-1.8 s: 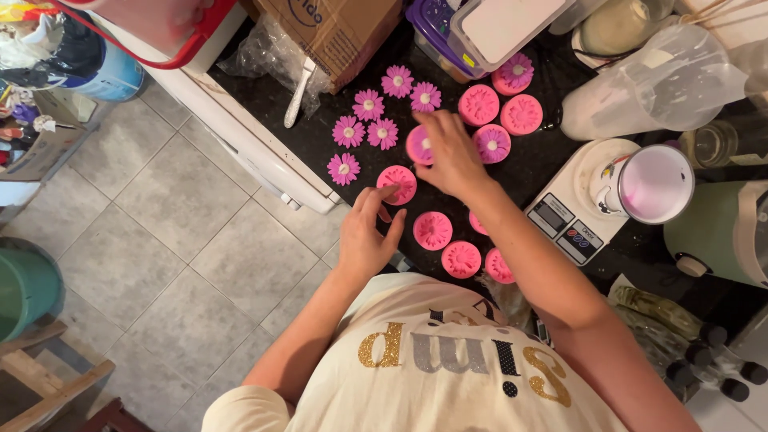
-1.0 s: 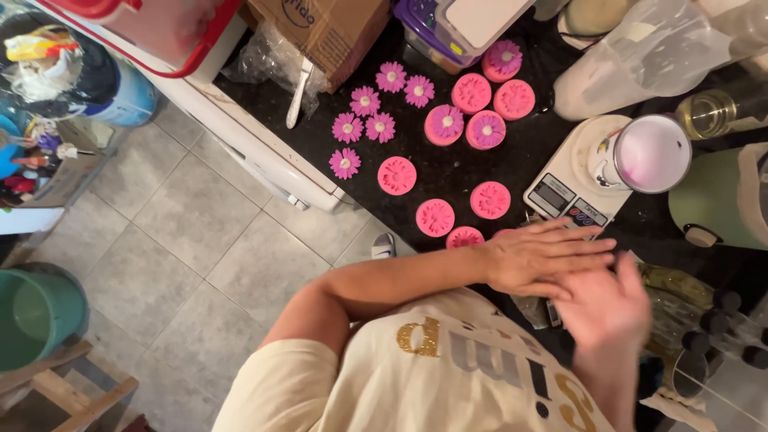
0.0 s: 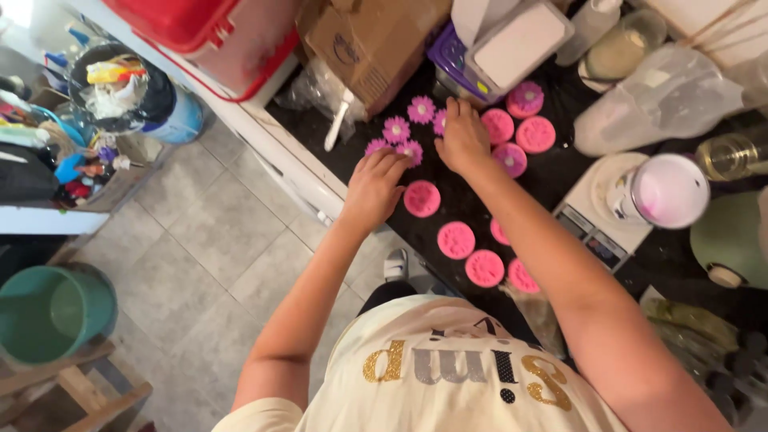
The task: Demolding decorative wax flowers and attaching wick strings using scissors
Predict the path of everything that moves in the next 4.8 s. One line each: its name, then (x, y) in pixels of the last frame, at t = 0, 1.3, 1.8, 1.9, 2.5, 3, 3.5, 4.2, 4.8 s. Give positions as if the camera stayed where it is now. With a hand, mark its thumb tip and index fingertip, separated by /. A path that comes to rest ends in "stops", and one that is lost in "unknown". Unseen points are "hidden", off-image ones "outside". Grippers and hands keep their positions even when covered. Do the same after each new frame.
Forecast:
purple wax flower: (373, 180) (373, 180) (374, 179) (374, 181) (373, 183) (373, 184) (434, 137) (447, 120) (447, 120)
purple wax flower: (409, 152) (500, 121) (493, 123) stops
purple wax flower: (442, 121) hidden (543, 120) (538, 129) stops
paper towel roll: (480, 16) (480, 16) (480, 16) (480, 16) outside (478, 12) stops
left hand: (401, 190)/(410, 162) (475, 149)/(479, 95) (383, 172)/(374, 157) (374, 174)/(366, 160) (392, 178)/(396, 166) (379, 196)/(355, 157) (438, 144)/(427, 112) (417, 142)/(414, 128) (389, 162)/(390, 153)
right hand: (438, 141)/(450, 100) (507, 116)/(514, 108) (504, 125)/(511, 116) (485, 145)/(489, 136) outside (521, 112)/(546, 85) (494, 155)/(512, 131) (523, 70)/(523, 86) (482, 96)/(509, 66)

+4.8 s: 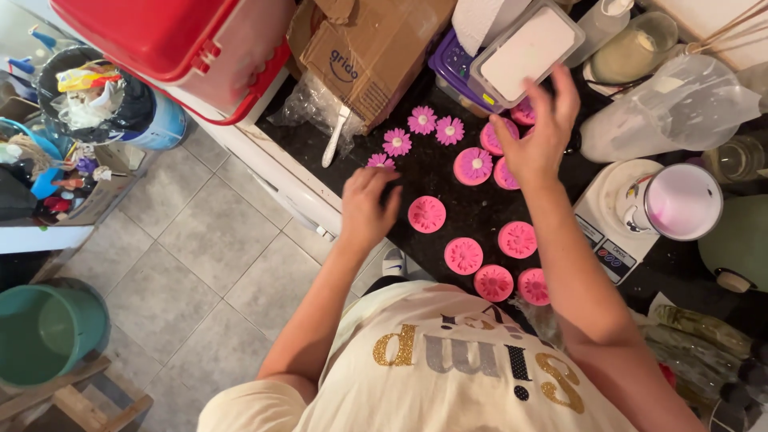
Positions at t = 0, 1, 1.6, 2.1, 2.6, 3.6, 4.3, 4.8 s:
clear plastic container: (526, 58) (527, 59) (480, 111) (401, 201) (416, 210) stops
container lid with pink label: (528, 53) (533, 52) (550, 189) (432, 218) hidden hidden hidden hidden
bundle of white wick string: hidden hidden (480, 117) (397, 209) (414, 218) (445, 194) (457, 179) (477, 193)
left hand: (398, 186)/(398, 176) (501, 150)/(471, 94) (465, 167)/(405, 108) (401, 254)/(332, 219) (419, 258)/(366, 220) (386, 240)/(389, 235) (404, 216)/(402, 228) (457, 208)/(447, 186)
right hand: (494, 112)/(524, 83) (505, 108)/(515, 88) (624, 206)/(631, 200) (469, 197)/(483, 184) (479, 214)/(479, 208) (466, 191)/(472, 180) (478, 154)/(478, 156) (490, 168)/(488, 169)

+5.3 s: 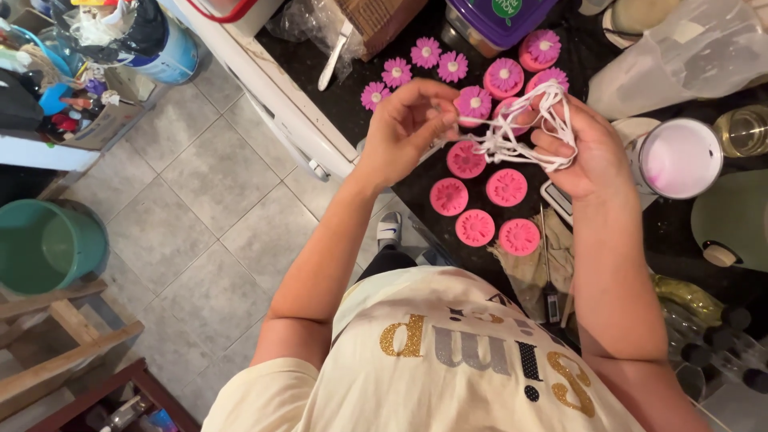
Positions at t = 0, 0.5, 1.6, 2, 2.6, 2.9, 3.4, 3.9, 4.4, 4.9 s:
bundle of white wick string: (528, 128) (512, 205) (418, 108) stops
left hand: (461, 119)/(460, 94) (413, 153)/(415, 149) (391, 134)/(401, 117) (392, 139)/(400, 111) (391, 154)/(396, 116) (388, 153)/(391, 126) (377, 160)/(374, 148) (377, 143)/(383, 137) (377, 141)/(383, 137) (390, 144)/(385, 132)
right hand: (556, 103)/(537, 99) (519, 194)/(519, 177) (439, 158)/(420, 146) (430, 158)/(411, 145) (447, 123)/(432, 117) (437, 131)/(435, 127) (433, 120)/(432, 116) (440, 135)/(435, 129) (400, 179)/(396, 168) (400, 188)/(394, 165)

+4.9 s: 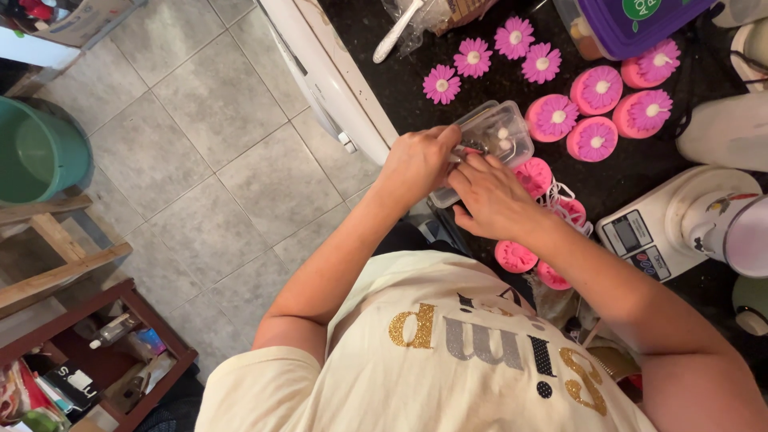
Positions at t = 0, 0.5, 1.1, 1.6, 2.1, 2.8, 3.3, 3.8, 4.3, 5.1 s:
bundle of white wick string: (566, 210) (566, 210) (566, 210) (566, 210) (566, 210) (633, 288) (610, 270) (596, 256) (617, 276) (622, 301)
metal needle: hidden hidden hidden hidden hidden (607, 298) (518, 229) (520, 233) (519, 234) (574, 279)
left hand: (456, 158)/(453, 144) (470, 165)/(449, 143) (453, 155)/(449, 140) (448, 149)/(452, 143) (474, 198)/(480, 128) (611, 304)/(600, 311) (516, 254)/(523, 243) (517, 255)/(520, 247) (515, 255)/(523, 246) (572, 293)/(575, 288)
right hand: (455, 210)/(454, 183) (463, 205)/(458, 177) (462, 206)/(456, 180) (459, 200)/(467, 195) (568, 205)/(590, 197) (605, 271)/(632, 266) (678, 252)/(646, 264) (592, 233)/(599, 222) (628, 252)/(638, 243) (613, 219)/(612, 213)

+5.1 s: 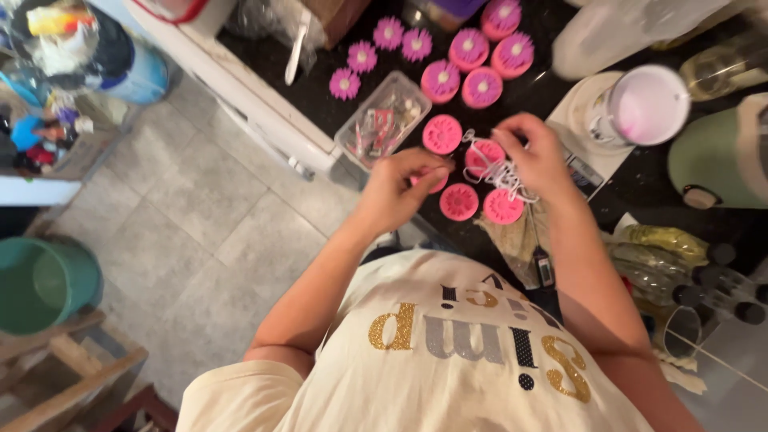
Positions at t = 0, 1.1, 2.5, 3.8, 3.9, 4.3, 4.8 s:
bundle of white wick string: (504, 175) outside hidden hidden hidden hidden (583, 222)
metal needle: (445, 161) (757, 197) (754, 194) hidden hidden (743, 215) hidden
left hand: (449, 173)/(450, 169) (746, 224)/(755, 207) (743, 210)/(750, 205) outside outside outside (672, 206)/(682, 139)
right hand: (497, 131)/(496, 128) outside outside outside/(764, 223) (724, 206)/(748, 216) (705, 192)/(732, 193) (730, 172)/(734, 176)

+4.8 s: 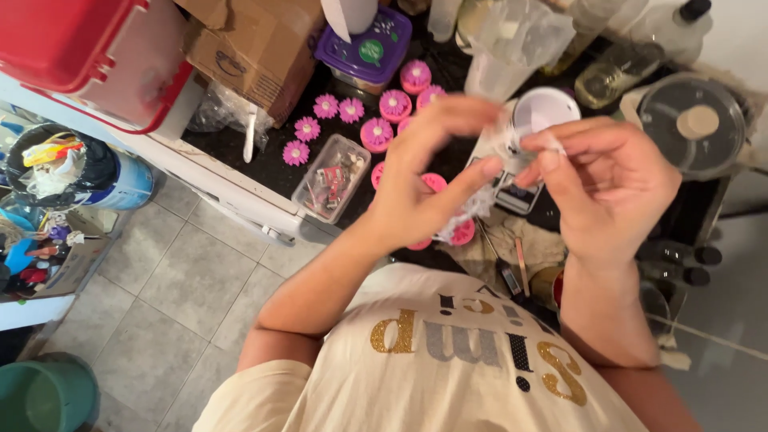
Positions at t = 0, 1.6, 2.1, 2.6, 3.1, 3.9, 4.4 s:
bundle of white wick string: (470, 206) (513, 256) (503, 249) stops
metal needle: hidden hidden (516, 185) (507, 184) (496, 190) (580, 185) (552, 200)
empty pink silicone mold: (380, 176) (380, 176) (380, 176) (380, 176) (380, 176) (395, 174) (416, 162)
left hand: (503, 173)/(494, 125) (501, 220)/(508, 201) (521, 195)/(524, 174) (502, 189)/(503, 179) (495, 200)/(506, 202) (407, 196)/(389, 159) (423, 181)/(409, 144)
right hand: (546, 141)/(551, 144) (727, 136)/(693, 156) (515, 189)/(523, 181) (521, 186)/(513, 168) (494, 189)/(494, 191) (565, 208)/(567, 200) (556, 213)/(558, 204)

